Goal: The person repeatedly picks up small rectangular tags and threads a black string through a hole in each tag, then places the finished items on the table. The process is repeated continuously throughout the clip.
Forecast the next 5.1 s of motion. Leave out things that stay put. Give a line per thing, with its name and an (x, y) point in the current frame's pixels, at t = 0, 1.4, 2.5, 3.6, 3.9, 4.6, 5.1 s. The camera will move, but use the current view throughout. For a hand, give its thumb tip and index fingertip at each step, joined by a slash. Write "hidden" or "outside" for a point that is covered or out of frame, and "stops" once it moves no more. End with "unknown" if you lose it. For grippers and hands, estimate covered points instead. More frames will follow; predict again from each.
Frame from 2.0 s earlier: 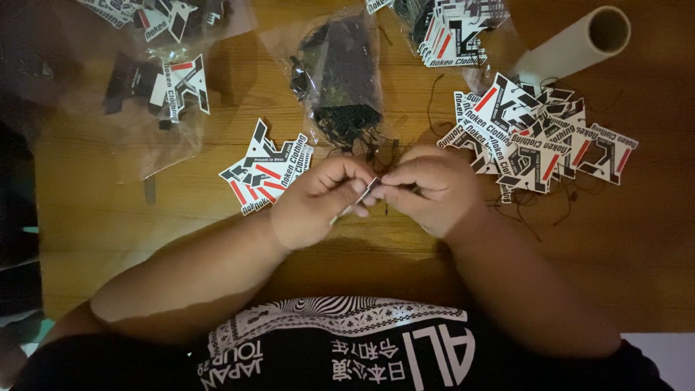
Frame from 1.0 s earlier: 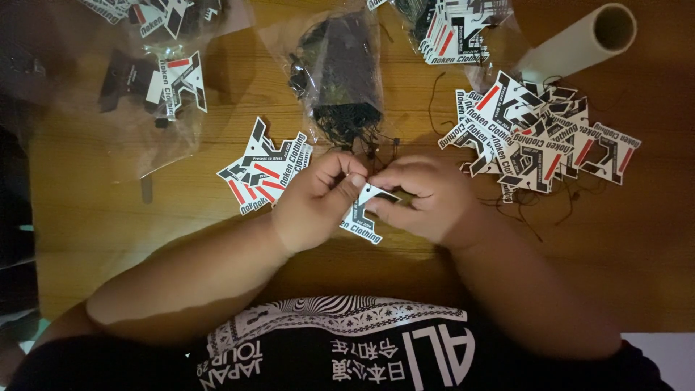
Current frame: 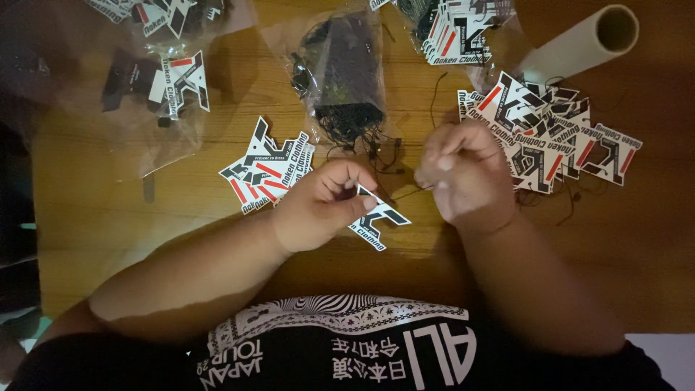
white, black and red clothing tag: (375, 217) (368, 197) (363, 212) (363, 206) (357, 204) (356, 208) (367, 210)
black string: (406, 193) (382, 177) (376, 190) (380, 189) (372, 191) (373, 193) (378, 195)
left hand: (374, 203)/(375, 188) (355, 179)/(347, 168) (369, 213)/(371, 188) (370, 204)/(370, 192) (364, 199)/(359, 185) (374, 211)/(364, 197) (376, 209)/(370, 198)
right hand: (441, 162)/(451, 158) (384, 199)/(384, 199) (381, 186)/(384, 186) (385, 189)/(386, 187) (379, 199)/(385, 196) (375, 206)/(373, 189) (376, 198)/(376, 195)

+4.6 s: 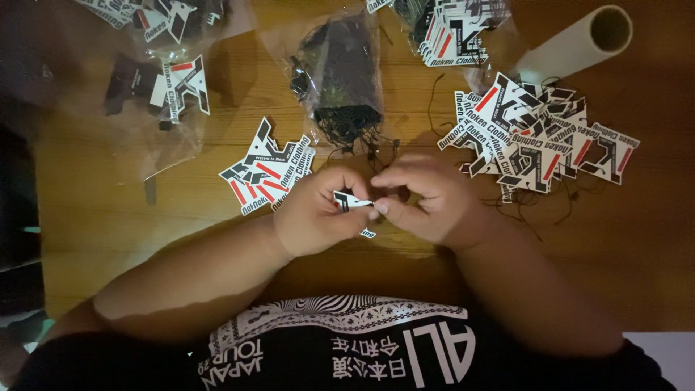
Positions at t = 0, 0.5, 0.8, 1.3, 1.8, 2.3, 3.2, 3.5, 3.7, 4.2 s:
white, black and red clothing tag: (356, 209) (365, 209) (376, 214) (509, 93) (536, 123) stops
white, black and red clothing tag: (276, 163) (276, 163) (276, 163) (276, 163) (276, 163) (276, 163) (314, 153) (313, 150) (332, 172) (373, 208)
black string: hidden hidden hidden hidden hidden (386, 124) (448, 167) (441, 167) (429, 177) (388, 164)
left hand: (375, 211)/(365, 198) (377, 210)/(371, 199) (385, 206)/(380, 180) (390, 193)/(391, 176) (415, 198)/(409, 191) (411, 188)/(404, 179) (331, 156)/(297, 122) (319, 134)/(309, 126) (325, 145)/(314, 137) (371, 184)/(368, 182)
right hand: (376, 206)/(374, 190) (377, 199)/(377, 195) (386, 208)/(384, 201) (547, 92)/(530, 95) (415, 128)/(423, 109) (393, 128)/(395, 123) (482, 140)/(473, 152) (466, 157)/(460, 170) (451, 155)/(453, 171) (381, 190)/(382, 188)

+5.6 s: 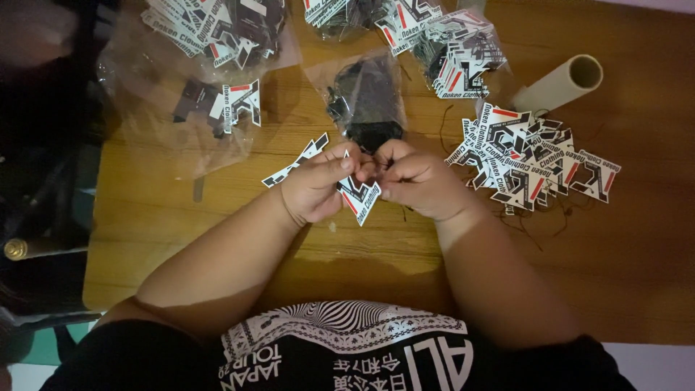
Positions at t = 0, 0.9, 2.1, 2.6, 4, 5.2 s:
white, black and red clothing tag: (357, 192) (364, 159) (378, 188) (378, 193) (375, 193) (377, 184)
black string: (379, 172) (406, 157) (379, 161) (385, 163) (382, 162) (380, 160)
left hand: (354, 160)/(357, 168) (355, 167)/(358, 151) (372, 173)/(375, 156) (374, 179)/(378, 161) (373, 175)/(378, 161) (369, 173)/(370, 164)
right hand: (376, 198)/(384, 194) (419, 152)/(415, 130) (380, 173)/(382, 163) (380, 172)/(390, 158) (378, 187)/(393, 173) (388, 157)/(383, 156)

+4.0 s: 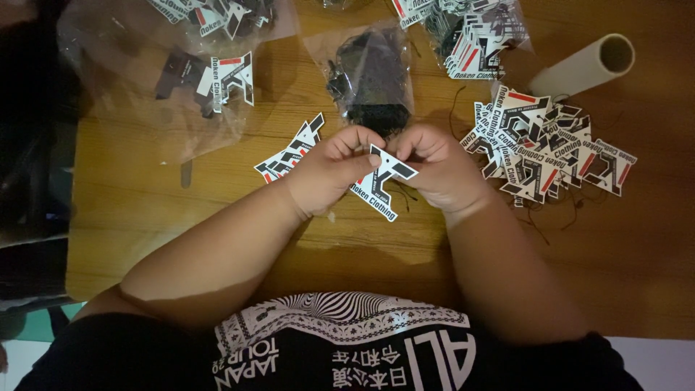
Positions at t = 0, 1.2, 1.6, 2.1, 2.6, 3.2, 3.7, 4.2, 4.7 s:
white, black and red clothing tag: (381, 180) (384, 170) (386, 172) (376, 162) (371, 158) (378, 170) (380, 178) (373, 160) (371, 159)
black string: (389, 147) (386, 143) (405, 139) (412, 133) (399, 150) (393, 142) (391, 149) (383, 143) (384, 143)
left hand: (378, 160)/(384, 144) (374, 158)/(376, 148) (374, 156)/(377, 150) (357, 145)/(361, 141) (362, 137)/(355, 124) (373, 155)/(376, 139) (385, 175)/(384, 151) (376, 149)/(371, 127) (377, 155)/(370, 136)
right hand: (384, 173)/(400, 158) (395, 141)/(390, 140) (440, 115)/(449, 110) (429, 131)/(428, 125) (390, 156)/(389, 154) (404, 143)/(405, 134) (399, 141)/(401, 135) (385, 163)/(383, 155) (391, 156)/(391, 154)

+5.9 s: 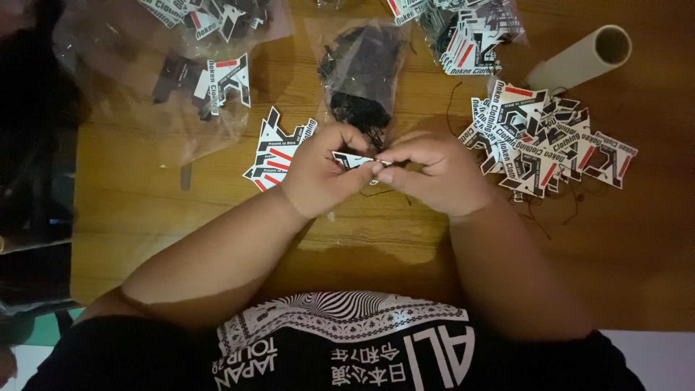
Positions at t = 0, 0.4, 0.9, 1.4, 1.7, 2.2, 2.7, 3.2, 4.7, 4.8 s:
white, black and red clothing tag: (356, 162) (552, 129) (547, 161) stops
white, black and red clothing tag: (281, 149) (281, 149) (281, 149) (307, 145) (336, 147) (378, 175) (366, 156) (370, 179) (302, 104) (302, 102)
black string: hidden (402, 146) (402, 146) (390, 138) (393, 138) (399, 134) (411, 129) (379, 139) (374, 146) (383, 148)
left hand: (375, 165)/(362, 145) (374, 175)/(372, 150) (360, 174)/(345, 146) (350, 158)/(336, 122) (353, 147)/(357, 124) (386, 189)/(396, 179) (375, 160)/(370, 152) (372, 184)/(366, 173) (291, 92)/(304, 93) (289, 90)/(303, 92)
right hand: (377, 175)/(377, 161) (567, 120)/(555, 100) (442, 123)/(439, 111) (392, 143)/(396, 138) (392, 146)/(400, 136) (399, 138)/(402, 124) (422, 124)/(433, 93) (391, 158)/(386, 143) (384, 152)/(376, 145) (389, 153)/(389, 148)

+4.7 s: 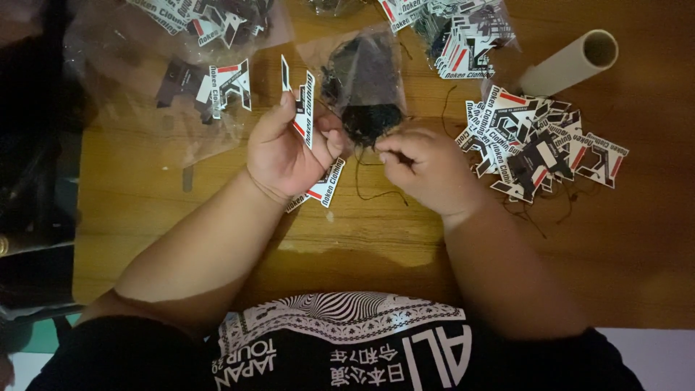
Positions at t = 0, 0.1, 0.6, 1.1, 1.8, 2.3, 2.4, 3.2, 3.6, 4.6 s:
white, black and red clothing tag: (301, 105) (300, 104) (363, 172) (367, 173) (377, 170) (373, 186) (373, 185) (374, 179) stops
black string: (371, 148) (381, 149) (412, 161) (379, 167) (412, 132) (388, 144) (385, 145) (381, 153) (380, 154) (405, 148)
left hand: (290, 96)/(303, 96) (289, 94)/(302, 96) (361, 169)/(363, 163) (366, 170)/(373, 161) (366, 164)/(371, 159) (371, 182)/(375, 166) (370, 178)/(374, 164) (373, 169)/(371, 162) stops
right hand: (382, 154)/(373, 147) (386, 155)/(386, 150) (439, 145)/(453, 152) (373, 169)/(376, 167) (418, 132)/(421, 130) (394, 149)/(394, 144) (391, 154)/(390, 150) (389, 172)/(377, 162) (377, 163)/(381, 163) (451, 130)/(456, 136)

